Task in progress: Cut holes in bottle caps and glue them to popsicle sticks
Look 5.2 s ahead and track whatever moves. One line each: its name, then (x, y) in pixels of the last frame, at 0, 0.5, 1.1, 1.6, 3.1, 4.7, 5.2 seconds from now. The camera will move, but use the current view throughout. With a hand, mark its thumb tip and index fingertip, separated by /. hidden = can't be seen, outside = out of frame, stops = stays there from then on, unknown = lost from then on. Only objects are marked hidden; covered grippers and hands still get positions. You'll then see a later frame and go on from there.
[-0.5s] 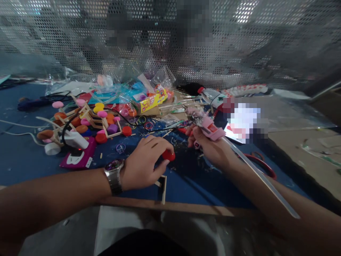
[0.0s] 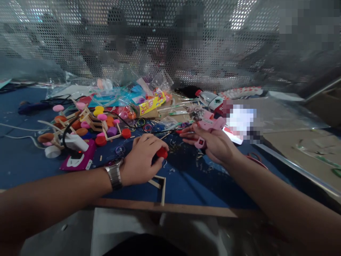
pink hot glue gun: (208, 124) (206, 126) (205, 129) (203, 130) (201, 138) (201, 140) (202, 141)
popsicle stick frame: (160, 187) (160, 187) (160, 187) (164, 190) (153, 132) stops
left hand: (161, 157)/(167, 153) (165, 157)/(170, 154) (166, 169)/(175, 158) (160, 178)/(170, 181) (163, 141)/(159, 140) (164, 144)/(158, 142) (166, 144)/(159, 142)

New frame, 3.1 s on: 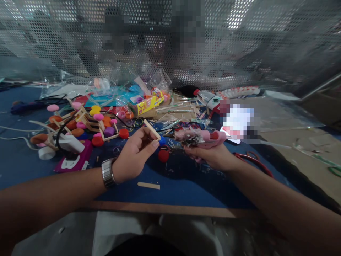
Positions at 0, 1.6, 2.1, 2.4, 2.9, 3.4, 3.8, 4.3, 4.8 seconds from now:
pink hot glue gun: (200, 138) (200, 140) (201, 141) (200, 140) (200, 141) (201, 139) (199, 140) (195, 135) (179, 136)
popsicle stick frame: (151, 132) (152, 134) (152, 134) (152, 134) (152, 136) (151, 135) (151, 136) (148, 133) (143, 132)
left hand: (161, 141)/(157, 140) (162, 144)/(156, 142) (164, 144)/(157, 142) (164, 145)/(156, 143) (164, 145)/(158, 143) (161, 147)/(158, 142) (158, 149)/(159, 141) (156, 147)/(155, 137) (152, 148)/(152, 133)
right hand: (180, 148)/(179, 147) (178, 150)/(173, 144) (179, 151)/(173, 146) (178, 151)/(175, 146) (178, 152)/(174, 149) (181, 149)/(174, 145) (179, 152)/(181, 155) (177, 144)/(173, 138) (165, 148)/(167, 148)

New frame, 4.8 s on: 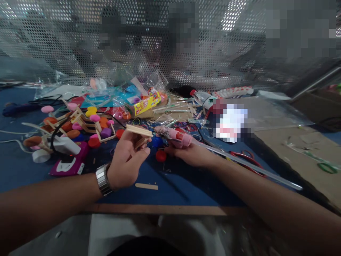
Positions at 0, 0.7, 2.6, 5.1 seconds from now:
pink hot glue gun: (176, 137) (188, 133) (198, 141) (200, 145)
blue bottle cap: (157, 142) (164, 140) (169, 153) (171, 153)
popsicle stick frame: (140, 134) (145, 136) (158, 153) (164, 158)
left hand: (150, 149)/(149, 134) (153, 146)/(154, 139) (158, 159)/(163, 158) (155, 162)/(163, 160)
right hand: (163, 149)/(164, 148) (164, 146)/(168, 140) (173, 159)/(173, 146) (175, 157)/(171, 149)

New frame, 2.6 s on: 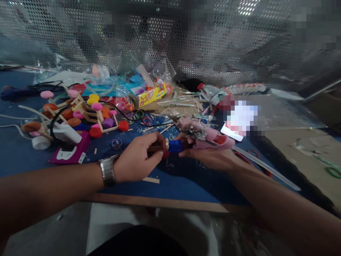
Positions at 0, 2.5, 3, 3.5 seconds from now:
popsicle stick frame: (161, 146) (168, 151) stops

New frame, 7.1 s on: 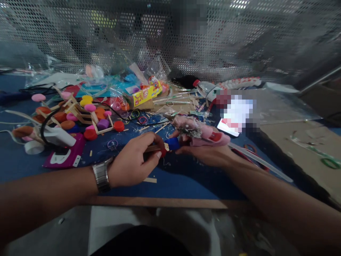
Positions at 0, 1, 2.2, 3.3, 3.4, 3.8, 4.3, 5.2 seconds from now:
pink hot glue gun: (202, 132) (205, 126) (205, 127) (204, 126) (204, 125) (202, 124) (203, 122) (209, 125)
blue bottle cap: (173, 144) (175, 137) (175, 139) (173, 136) (171, 133) (158, 120) (156, 121) (155, 142)
popsicle stick frame: (161, 147) (169, 153) (169, 156) (169, 154) (169, 151) (169, 133) (170, 128) (172, 142)
left hand: (158, 153)/(162, 151) (167, 161)/(174, 152) (168, 163)/(174, 155) (165, 161)/(173, 151) (165, 159)/(173, 149) (163, 152)/(168, 128) (164, 155)/(168, 127) (163, 152)/(154, 124)
right hand: (173, 150)/(170, 131) (175, 143)/(183, 137) stops

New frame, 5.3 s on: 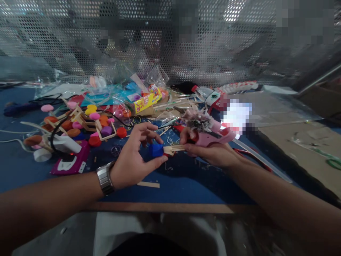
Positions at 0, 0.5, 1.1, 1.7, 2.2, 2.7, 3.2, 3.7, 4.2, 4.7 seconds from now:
pink hot glue gun: (209, 132) (209, 134) (206, 130) (214, 124) (218, 120) (218, 121) (218, 122) (217, 122) (224, 116) (224, 117)
blue bottle cap: (156, 150) (154, 149) (156, 146) (164, 136) (168, 129) (167, 131) (168, 133) (168, 133) (174, 121) (172, 119)
popsicle stick frame: (173, 149) (171, 150) (171, 146) (179, 135) (182, 129) (182, 131) (182, 132) (182, 132) (188, 119) (188, 119)
left hand: (167, 157)/(157, 131) (167, 157)/(159, 132) (166, 153)/(160, 132) (158, 145)/(154, 122) (156, 144)/(155, 125) (153, 140)/(157, 129) (154, 138)/(151, 128) (166, 149)/(159, 135) (165, 149)/(164, 148) (162, 146)/(163, 143)
right hand: (182, 147)/(192, 140) (179, 149)/(193, 143) (179, 144)/(192, 138) (186, 134)/(198, 130) (191, 128)/(202, 122) (191, 131)/(202, 120) (191, 131)/(205, 122) (190, 131)/(205, 121) (198, 122)/(213, 118) (197, 125)/(211, 118)

